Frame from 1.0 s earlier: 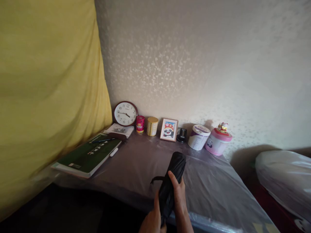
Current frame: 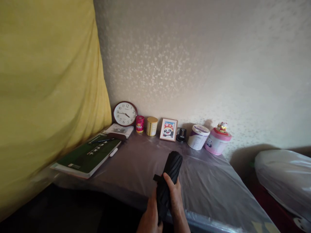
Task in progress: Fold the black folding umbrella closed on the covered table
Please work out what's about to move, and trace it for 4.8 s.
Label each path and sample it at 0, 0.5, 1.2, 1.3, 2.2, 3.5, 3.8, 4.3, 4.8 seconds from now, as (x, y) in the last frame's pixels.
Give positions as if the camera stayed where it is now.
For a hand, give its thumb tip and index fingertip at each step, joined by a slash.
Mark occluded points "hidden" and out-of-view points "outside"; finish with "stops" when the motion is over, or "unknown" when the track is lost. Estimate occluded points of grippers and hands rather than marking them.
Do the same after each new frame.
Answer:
black folding umbrella: (168, 184) (164, 181) (159, 180) (159, 179) (157, 180) (156, 179) (156, 180) (150, 178) (150, 176)
left hand: (161, 224)/(158, 188) (160, 206)/(152, 178) (151, 200)/(155, 178) (151, 200)/(156, 178) (148, 201)/(151, 179) (137, 205)/(147, 183) (137, 205)/(147, 183) (134, 190)/(133, 175) (131, 193)/(134, 171)
right hand: (166, 173)/(167, 171) (163, 172)/(165, 169) (163, 178)/(162, 177) (165, 179)/(165, 178) (155, 175)/(156, 174) (160, 173)/(157, 174) (182, 184)/(180, 182) (185, 186)/(181, 185) (186, 189)/(180, 187)

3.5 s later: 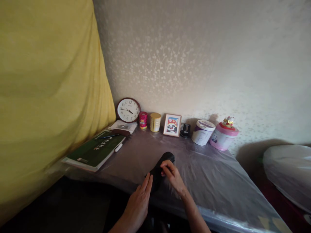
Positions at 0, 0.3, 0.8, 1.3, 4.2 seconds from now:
black folding umbrella: (160, 173) (160, 174) (154, 172) (154, 170) (174, 169)
left hand: (142, 197)/(152, 177) (143, 197)/(152, 176) (139, 183)/(138, 169) (136, 186)/(139, 166) (162, 189)/(165, 170)
right hand: (164, 167)/(161, 169) (186, 178)/(184, 176) (189, 180)/(185, 179) (190, 183)/(184, 181) (203, 194)/(203, 196)

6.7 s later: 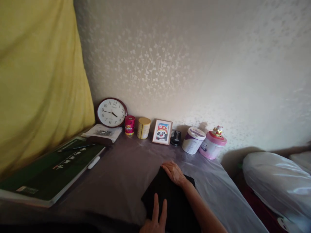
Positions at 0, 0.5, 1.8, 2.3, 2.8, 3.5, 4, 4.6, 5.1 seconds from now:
left hand: (152, 223)/(166, 202) (150, 229)/(162, 199) outside/(159, 201) outside/(167, 204) (151, 230)/(159, 206) (151, 232)/(156, 203) stops
right hand: (164, 167)/(160, 168) (194, 173)/(192, 172) (161, 171)/(163, 169) (160, 171)/(161, 169) (158, 200)/(152, 195) (171, 164)/(167, 164) unknown

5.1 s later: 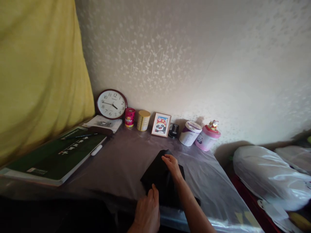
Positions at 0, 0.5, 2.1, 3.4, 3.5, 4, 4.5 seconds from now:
left hand: (152, 205)/(156, 185) (164, 194)/(167, 189) (152, 205)/(158, 180) (155, 205)/(157, 185) (155, 205)/(156, 186) (156, 202)/(163, 180) (155, 201)/(160, 180)
right hand: (163, 156)/(163, 156) (157, 158)/(156, 158) (187, 174)/(184, 176) (162, 158)/(163, 157) (161, 159)/(161, 158) (158, 167)/(154, 167) (162, 161)/(158, 158)

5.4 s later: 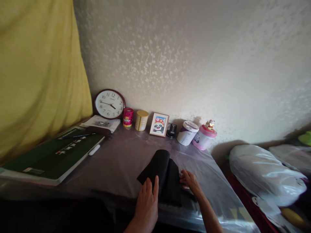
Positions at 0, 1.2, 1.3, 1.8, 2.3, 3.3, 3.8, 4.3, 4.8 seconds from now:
left hand: (148, 199)/(156, 178) (148, 200)/(155, 176) (148, 199)/(155, 176) (149, 201)/(155, 177) (153, 197)/(156, 185) (150, 201)/(157, 178) (150, 200)/(157, 178) (150, 201)/(156, 178) (150, 197)/(151, 182)
right hand: (183, 170)/(180, 174) (183, 171)/(180, 173) (182, 170)/(179, 174) (177, 160)/(174, 162) (161, 148)/(160, 149) (190, 181)/(186, 175) (182, 165)/(180, 170) (168, 152)/(167, 153) (159, 156)/(158, 158)

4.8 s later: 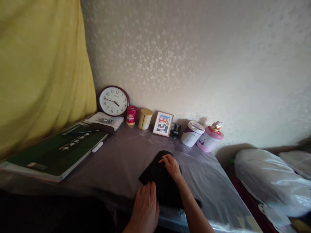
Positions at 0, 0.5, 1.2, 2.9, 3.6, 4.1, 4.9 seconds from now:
left hand: (153, 200)/(154, 184) (158, 196)/(160, 180) (151, 204)/(158, 175) (147, 197)/(151, 170) (147, 199)/(152, 174) (146, 197)/(151, 176) (157, 191)/(158, 192)
right hand: (163, 157)/(161, 159) (160, 174)/(155, 172) (174, 162)/(171, 157) (175, 177)/(173, 174) (174, 164)/(174, 169) (156, 159)/(157, 156) (154, 162)/(152, 162)

